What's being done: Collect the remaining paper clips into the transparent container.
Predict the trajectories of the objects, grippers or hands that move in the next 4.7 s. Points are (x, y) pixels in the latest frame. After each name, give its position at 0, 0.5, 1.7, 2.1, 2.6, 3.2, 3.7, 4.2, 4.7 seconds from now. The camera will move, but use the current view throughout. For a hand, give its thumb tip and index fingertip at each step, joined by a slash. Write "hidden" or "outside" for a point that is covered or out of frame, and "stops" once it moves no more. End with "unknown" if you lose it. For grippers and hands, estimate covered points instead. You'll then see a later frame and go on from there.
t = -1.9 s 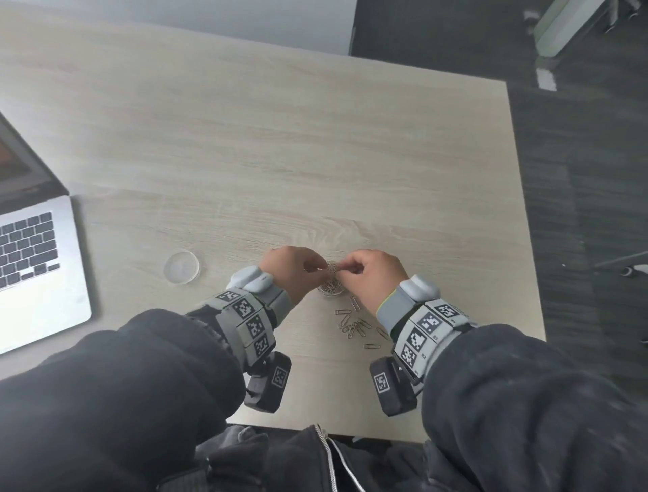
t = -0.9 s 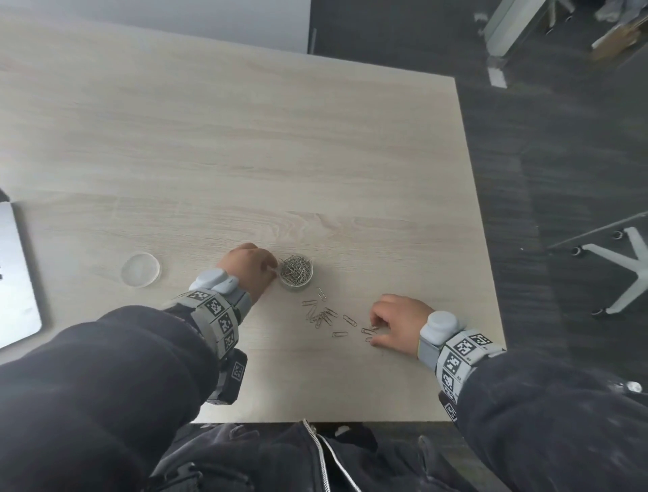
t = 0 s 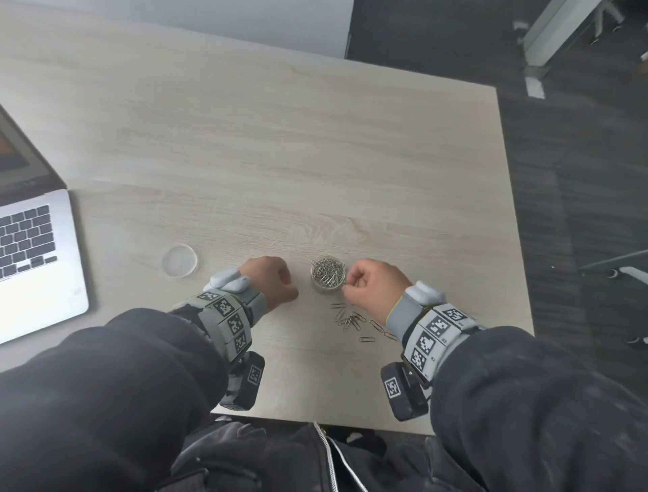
transparent paper clip container: (327, 273) (327, 273) (312, 267) stops
small bunch of paper clips: (351, 321) (351, 321) (351, 321) (351, 321) (350, 315) (354, 309) (316, 264) hidden hidden
left hand: (294, 291)/(287, 287) (328, 269)/(328, 269) (319, 288)/(310, 249) (317, 292)/(312, 253) stops
right hand: (347, 291)/(351, 290) (381, 284)/(384, 286) (369, 318)/(381, 320) (365, 306)/(369, 310) (345, 319)/(358, 311) (359, 313)/(362, 311) (320, 269)/(320, 265) (357, 293)/(356, 293) (338, 309)/(334, 306)

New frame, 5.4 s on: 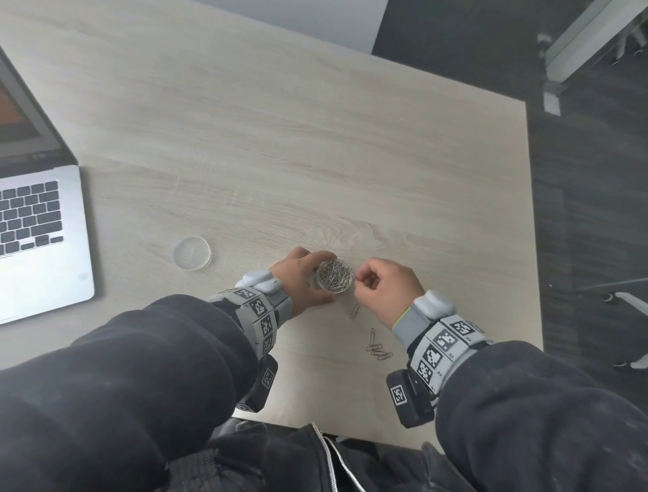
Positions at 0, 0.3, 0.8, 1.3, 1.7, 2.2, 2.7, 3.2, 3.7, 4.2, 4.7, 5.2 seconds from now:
small bunch of paper clips: (357, 283) (338, 271) hidden hidden hidden hidden hidden hidden hidden hidden hidden hidden
small bunch of paper clips: (378, 350) (378, 350) (378, 350) (376, 343) (374, 337) (374, 332) (339, 272) hidden hidden hidden hidden hidden
small bunch of paper clips: hidden hidden hidden hidden hidden (361, 337) (361, 337) (361, 337) (362, 330) (361, 333) (359, 336) (337, 271)
right hand: (359, 287)/(356, 284) (343, 274)/(344, 274) (380, 357)/(372, 309) (374, 356)/(360, 327) (376, 344)/(372, 334) (378, 337)/(369, 334) (343, 276)/(342, 274) (381, 306)/(373, 299) (362, 352)/(359, 322) (361, 335)/(362, 332) (361, 338)/(366, 338) (339, 274)/(345, 273)

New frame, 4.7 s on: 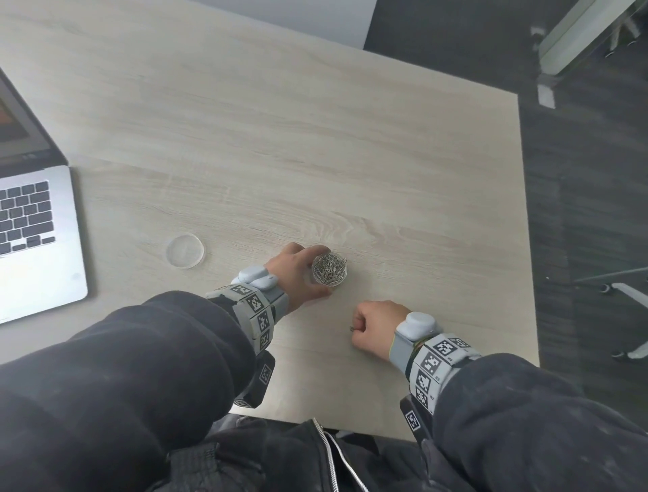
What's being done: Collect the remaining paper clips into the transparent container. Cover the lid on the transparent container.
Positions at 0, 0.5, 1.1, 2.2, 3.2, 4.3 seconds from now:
round transparent lid: (184, 251) (184, 251) (184, 251) (337, 249) (329, 270) (331, 269)
small bunch of paper clips: (352, 329) (328, 265) hidden hidden hidden hidden
left hand: (331, 291)/(328, 251) (332, 290)/(328, 251) (246, 259)/(240, 225) (336, 236)/(333, 227) (334, 286)/(323, 257) (331, 285)/(324, 255)
right hand: (355, 332)/(360, 332) (332, 269)/(338, 267) (352, 265)/(354, 262) (331, 270)/(345, 227) (333, 285)/(317, 251) (326, 287)/(342, 259)

